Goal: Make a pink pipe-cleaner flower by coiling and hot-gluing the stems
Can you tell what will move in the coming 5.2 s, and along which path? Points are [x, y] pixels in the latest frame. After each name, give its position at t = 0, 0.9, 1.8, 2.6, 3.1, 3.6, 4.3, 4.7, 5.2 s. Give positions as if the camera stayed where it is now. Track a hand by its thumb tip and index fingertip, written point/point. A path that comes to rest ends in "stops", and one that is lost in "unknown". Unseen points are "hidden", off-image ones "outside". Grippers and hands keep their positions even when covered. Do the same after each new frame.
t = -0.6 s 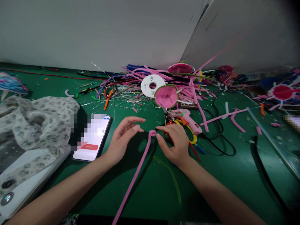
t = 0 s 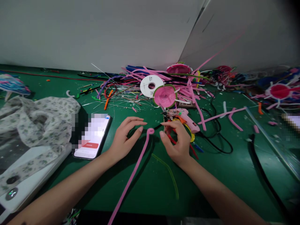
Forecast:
left hand: [143, 128]/[149, 125] [150, 131]/[153, 129] [152, 134]/[152, 135] [113, 106]/[110, 98] [133, 120]/[134, 108] [142, 130]/[144, 113] [149, 133]/[156, 128] [147, 129]/[151, 126] [148, 132]/[151, 129]
right hand: [159, 133]/[159, 127] [165, 134]/[164, 131] [166, 145]/[164, 122] [165, 131]/[166, 125] [154, 137]/[157, 135] [183, 121]/[183, 123] [142, 152]/[152, 159] [157, 140]/[154, 134] [154, 139]/[152, 138]

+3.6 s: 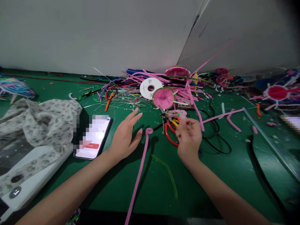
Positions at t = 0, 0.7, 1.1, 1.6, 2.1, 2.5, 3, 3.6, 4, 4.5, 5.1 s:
left hand: [141, 131]/[143, 114] [148, 133]/[154, 128] [146, 129]/[150, 127] [147, 133]/[150, 129] [147, 131]/[151, 129] [146, 135]/[150, 133] [147, 137]/[154, 134] [149, 136]/[152, 133] stops
right hand: [181, 121]/[181, 123] [141, 152]/[151, 159] [156, 141]/[153, 135] [153, 139]/[151, 138] [154, 136]/[153, 136] [152, 139]/[152, 140] [150, 142]/[151, 145] [151, 140]/[150, 142] [155, 138]/[151, 139] [156, 136]/[155, 134] [157, 133]/[152, 130]

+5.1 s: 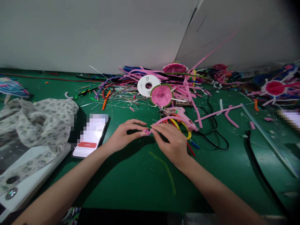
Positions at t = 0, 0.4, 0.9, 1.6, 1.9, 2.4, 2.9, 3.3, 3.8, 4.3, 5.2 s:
pink pipe cleaner coiled on thin wire spokes: [147, 133] [147, 132] [146, 132] [146, 132] [146, 132] [145, 131] [145, 131] [145, 133] [157, 123] [159, 124] [149, 131]
left hand: [145, 134]/[149, 130] [146, 134]/[149, 131] [146, 134]/[150, 131] [145, 133]/[148, 129] [145, 134]/[148, 130] [144, 132]/[140, 127] [141, 128]/[141, 128] [143, 131]/[142, 130] [133, 120]/[135, 117] [141, 128]/[143, 117] [148, 134]/[147, 138]
right hand: [155, 131]/[150, 128] [154, 130]/[147, 122] [151, 129]/[150, 123] [149, 138]/[152, 120] [147, 140]/[150, 120] [147, 136]/[148, 120] [147, 135]/[142, 127] [144, 136]/[142, 128] [157, 126]/[158, 120] [163, 121]/[162, 117] [152, 130]/[153, 125]

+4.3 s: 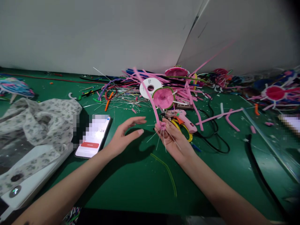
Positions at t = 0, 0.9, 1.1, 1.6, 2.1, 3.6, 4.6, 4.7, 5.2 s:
pink pipe cleaner coiled on thin wire spokes: [161, 126] [151, 132] [153, 132] [171, 124] [160, 131] [156, 129] [268, 107] [283, 104] [154, 123]
left hand: [143, 130]/[146, 119] [150, 136]/[149, 140] [149, 134]/[150, 139] [125, 114]/[131, 115] [153, 142]/[154, 139] [146, 131]/[146, 133] [144, 131]/[142, 126] [145, 132]/[143, 118] [140, 126]/[145, 132]
right hand: [165, 124]/[164, 119] [154, 132]/[155, 126] [157, 131]/[157, 125] [176, 120]/[174, 116] [165, 129]/[163, 122] [160, 129]/[161, 123] unknown

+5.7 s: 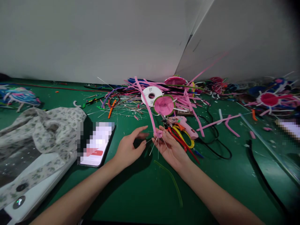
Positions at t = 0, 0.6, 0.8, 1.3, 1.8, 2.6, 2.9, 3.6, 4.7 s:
pink pipe cleaner coiled on thin wire spokes: [158, 134] [155, 136] [154, 138] [153, 142] [152, 145] [152, 145] [159, 136] [169, 120] [151, 138]
left hand: [145, 140]/[148, 127] [151, 145]/[155, 129] [153, 147]/[156, 131] [154, 148]/[155, 136] [155, 150]/[153, 140] [155, 149]/[153, 143] [153, 146]/[151, 127] [118, 120]/[128, 118] [129, 121]/[142, 119]
right hand: [162, 133]/[162, 128] [157, 135]/[156, 130] [156, 136]/[153, 131] [154, 139]/[151, 135] [152, 141]/[149, 138] [153, 143]/[149, 138] [161, 133]/[160, 131] [172, 121]/[170, 118] [153, 142]/[149, 138]

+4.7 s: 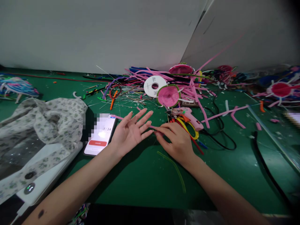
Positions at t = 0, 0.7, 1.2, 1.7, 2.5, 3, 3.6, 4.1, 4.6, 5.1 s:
pink pipe cleaner coiled on thin wire spokes: [157, 129] [161, 131] [161, 132] [161, 132] [165, 129] [170, 124] [170, 127] [167, 137] stops
left hand: [133, 111]/[147, 109] [138, 116]/[143, 119] [148, 121]/[148, 136] [157, 109]/[154, 101] [156, 114]/[147, 119] [149, 116]/[141, 118] [144, 109]/[148, 108] [163, 112]/[168, 112] [160, 114]/[162, 115] [159, 130]/[150, 129]
right hand: [158, 133]/[153, 129] [163, 129]/[164, 124] [180, 119]/[174, 120] [177, 124]/[171, 122] [167, 123]/[166, 124] [198, 114]/[187, 122] [168, 127]/[167, 122] [166, 126]/[169, 124] [186, 114]/[182, 117] [195, 137]/[197, 134]

